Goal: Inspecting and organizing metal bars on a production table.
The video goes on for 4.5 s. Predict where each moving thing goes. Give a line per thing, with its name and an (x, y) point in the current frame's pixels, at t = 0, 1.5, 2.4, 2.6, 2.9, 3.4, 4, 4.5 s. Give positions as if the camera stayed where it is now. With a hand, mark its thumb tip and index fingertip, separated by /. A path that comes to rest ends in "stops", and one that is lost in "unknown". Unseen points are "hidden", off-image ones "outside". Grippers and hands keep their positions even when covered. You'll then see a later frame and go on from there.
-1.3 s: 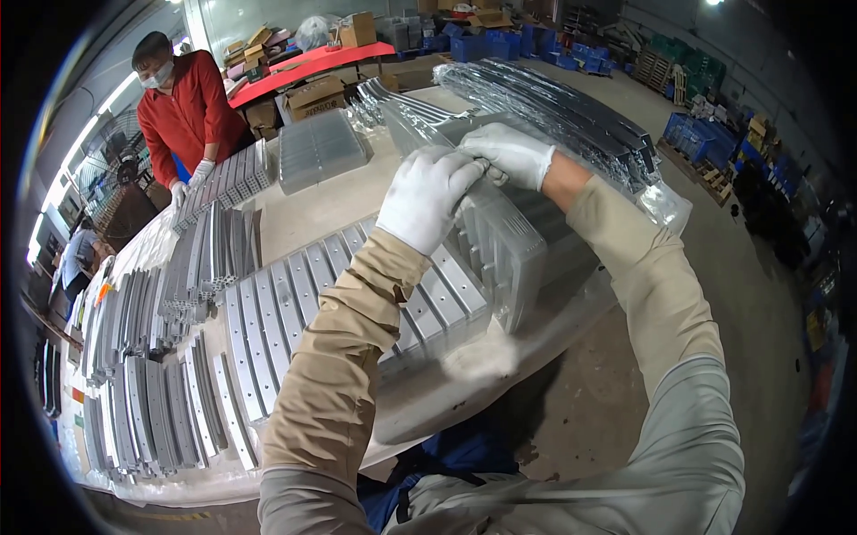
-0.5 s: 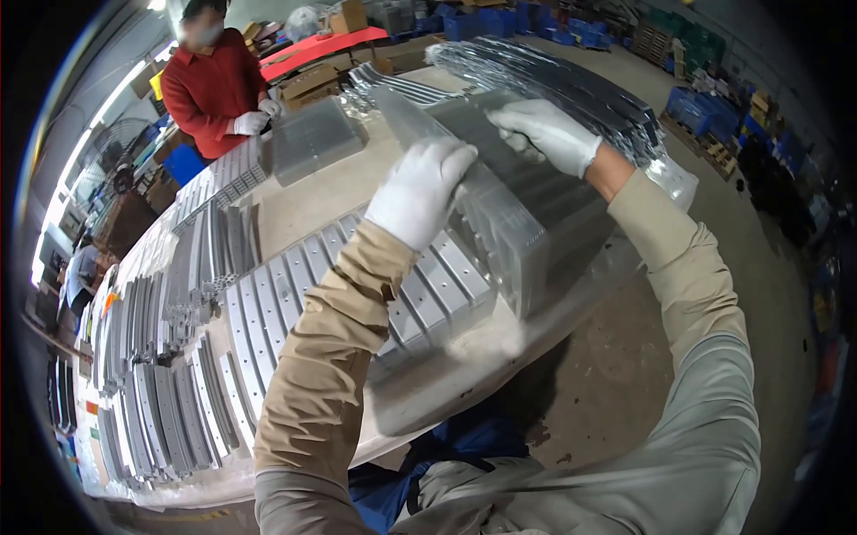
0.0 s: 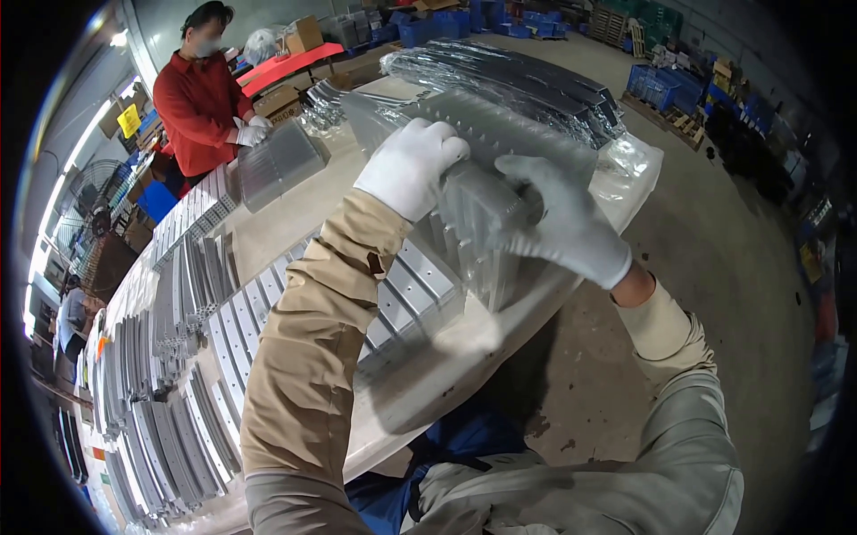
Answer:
left hand: (446, 169)/(468, 155) (441, 166)/(455, 152) (440, 165)/(443, 145) (439, 170)/(447, 145) (441, 167)/(449, 141) (419, 157)/(437, 138) (417, 151)/(424, 136) (428, 151)/(420, 138)
right hand: (495, 229)/(505, 177) (486, 242)/(508, 164) (494, 193)/(481, 174) (496, 197)/(481, 177) (501, 196)/(483, 178) (512, 196)/(485, 184) (510, 187)/(484, 171) (492, 177)/(471, 163)

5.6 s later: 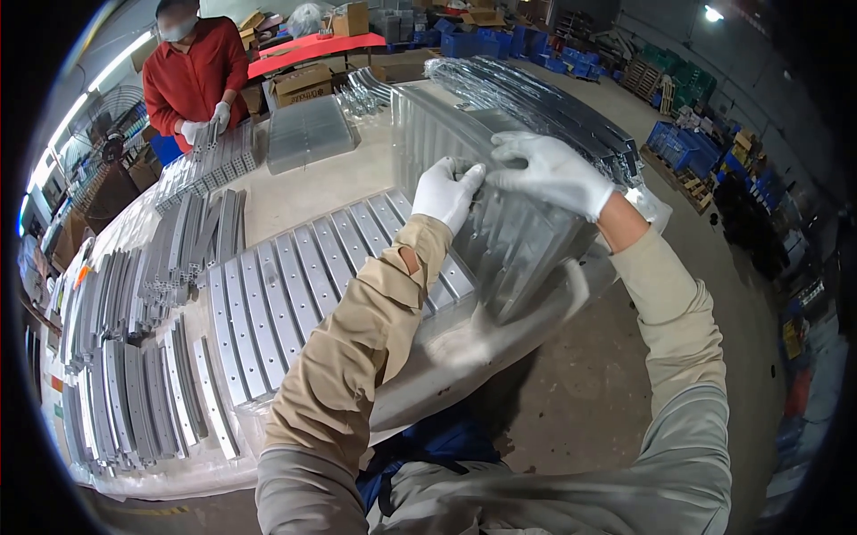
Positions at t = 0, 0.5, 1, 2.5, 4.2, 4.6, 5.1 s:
clear ribbed plastic tray: (475, 201) (490, 204) (474, 199) (467, 171) (232, 484) (238, 481) outside
clear ribbed plastic tray: (481, 201) (495, 205) (480, 199) (471, 174) (232, 484) (238, 481) outside
stack of clear plastic trays: (495, 211) (504, 218) (492, 219) (476, 206) stops
left hand: (483, 167)/(480, 174) (508, 186)/(527, 173) (528, 183)/(530, 175) (387, 36)/(387, 36) outside outside/(237, 529) outside
right hand: (499, 178)/(503, 161) (531, 220)/(556, 198) (543, 210)/(562, 195) (558, 201)/(543, 179) (294, 451)/(288, 437) (305, 452)/(302, 443) (280, 486)/(278, 480)

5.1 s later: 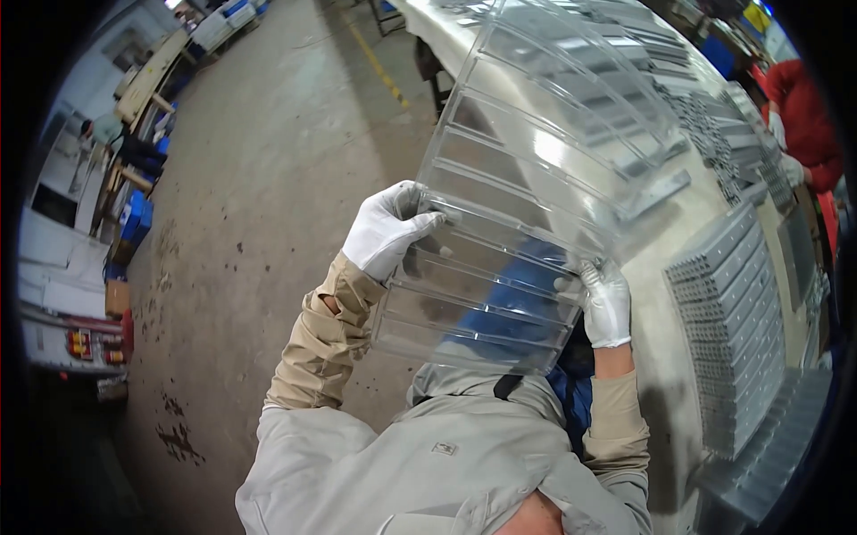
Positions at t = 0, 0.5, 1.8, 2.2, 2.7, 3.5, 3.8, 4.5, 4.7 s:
clear ribbed plastic tray: (516, 207) (526, 265) (604, 305) (590, 314) (520, 323) (512, 337) (514, 314) (505, 214) (511, 145)
clear ribbed plastic tray: (516, 207) (523, 263) (600, 307) (577, 316) (511, 318) (512, 334) (516, 311) (558, 296) (661, 257)
left hand: (441, 214)/(442, 207) (419, 273)/(425, 263) (580, 264)/(573, 273) (566, 289)/(566, 295) (540, 304)/(533, 307) (531, 332)/(536, 320) (529, 291)/(536, 273) (437, 170)/(447, 168) (375, 82)/(392, 84)
right hand: (585, 261)/(579, 254) (648, 219)/(710, 163) (677, 323)/(682, 309) (610, 349)/(639, 333) (549, 341)/(573, 305) (565, 328)/(562, 322) (569, 303)/(567, 298) (576, 352)/(581, 344) (666, 343)/(681, 314)

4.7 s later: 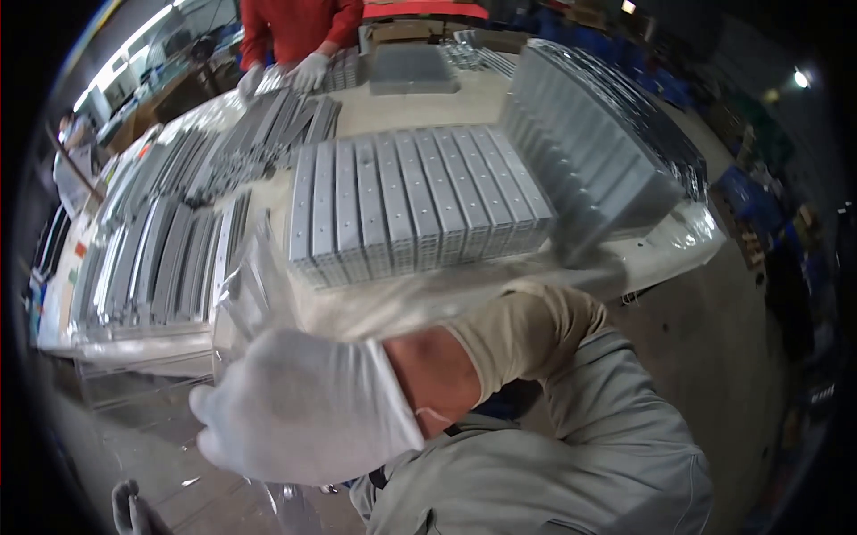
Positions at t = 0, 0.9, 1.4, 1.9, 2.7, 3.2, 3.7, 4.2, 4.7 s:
clear ribbed plastic tray: (188, 415) (245, 315) (220, 353) (391, 236) (402, 198) (388, 107) (417, 196) (402, 199) (411, 191)
clear ribbed plastic tray: (261, 361) (570, 133) (554, 142) (575, 139) stops
left hand: (136, 492)/(138, 478) (129, 377)/(139, 376) (120, 391)/(126, 374) (282, 66)/(276, 49) (214, 184)/(220, 176) (173, 114)/(183, 95) (265, 230)/(273, 216) (315, 278)/(315, 242) (267, 260)/(242, 254)
right hand: (271, 454)/(252, 432) (586, 46)/(575, 39) (575, 55)/(554, 46) (601, 66)/(570, 56) (547, 134)/(546, 141) (566, 102)/(556, 95) (561, 154)/(546, 145) (482, 216)/(473, 173) (453, 255)/(439, 208)

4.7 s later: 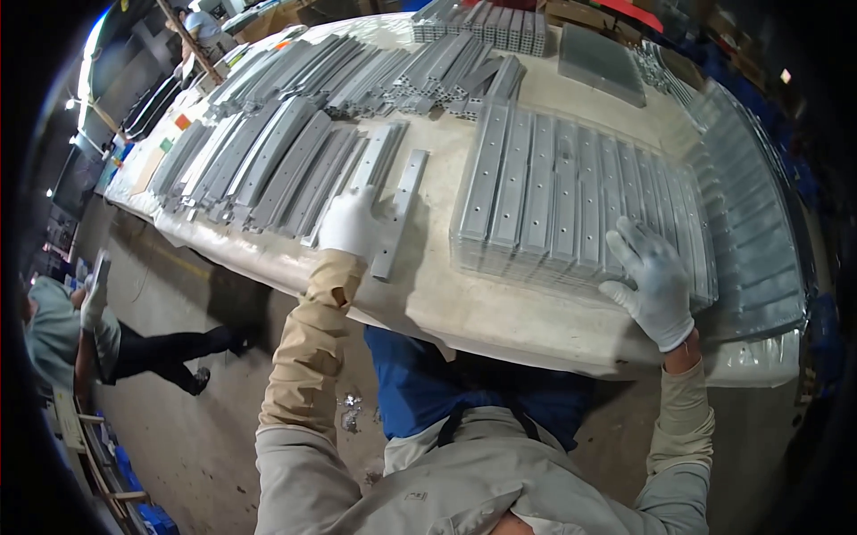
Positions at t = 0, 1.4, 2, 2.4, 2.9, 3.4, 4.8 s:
silver metal bar with holes: (386, 163) (382, 159) (383, 194) (471, 215) (697, 236) (710, 233) (712, 233)
silver metal bar with holes: (370, 163) (374, 159) (378, 198) (457, 223) (535, 183) (615, 199) (600, 256)
silver metal bar with holes: (400, 214) (379, 180) (372, 212) (434, 259) (500, 204) (590, 230) (585, 218)
left hand: (403, 204)/(374, 186) (429, 141)/(407, 129) (390, 214)/(388, 214) (480, 294)/(474, 274) (528, 267)/(516, 243) (567, 272)/(556, 238) (587, 257)/(589, 267)
right hand: (607, 286)/(615, 234) (607, 282)/(617, 250) (607, 280)/(633, 228) (471, 348)/(488, 283) (710, 320)/(703, 293) (712, 301)/(725, 274) (682, 303)/(693, 276)

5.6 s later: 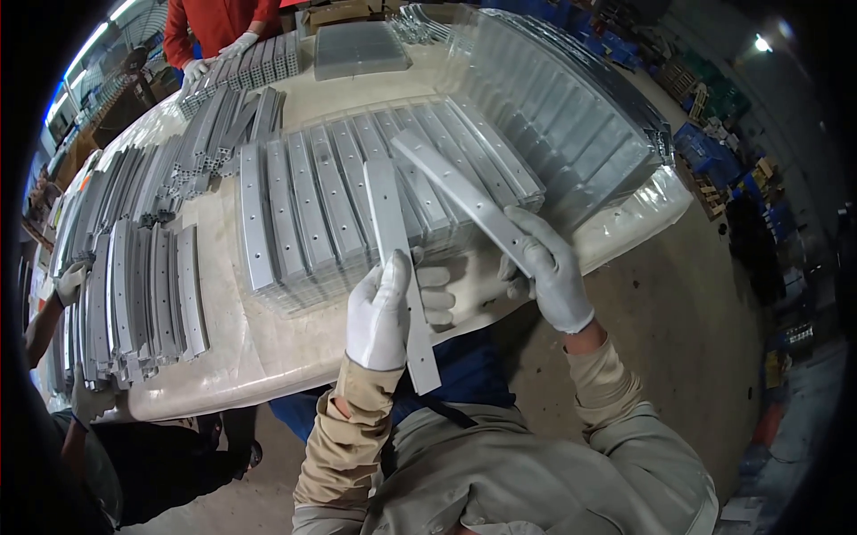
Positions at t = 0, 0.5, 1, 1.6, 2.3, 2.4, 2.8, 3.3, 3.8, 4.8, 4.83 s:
silver metal bar with holes: (465, 198) (491, 163) (480, 148) (470, 150) stops
silver metal bar with holes: (400, 274) (385, 285) (402, 289) (419, 204) (465, 165) (466, 167) (452, 159) (444, 163) stops
left hand: (401, 252)/(427, 259) (388, 274)/(407, 275) (409, 282)/(426, 280) (429, 220)/(444, 214) (422, 243)/(413, 226) (422, 245)/(413, 229) (428, 243)/(413, 221) (392, 244)/(362, 215) (259, 271)/(252, 256) (238, 263)/(189, 259) (241, 264)/(192, 259)
right hand: (531, 237)/(513, 211) (538, 200)/(526, 184) (521, 197)/(531, 183) (471, 321)/(485, 262) (501, 185)/(507, 169) (503, 189)/(516, 173) (497, 212)/(503, 187) (521, 195)/(529, 165) (556, 199)/(549, 185) (525, 249)/(532, 227) (525, 249)/(531, 227)

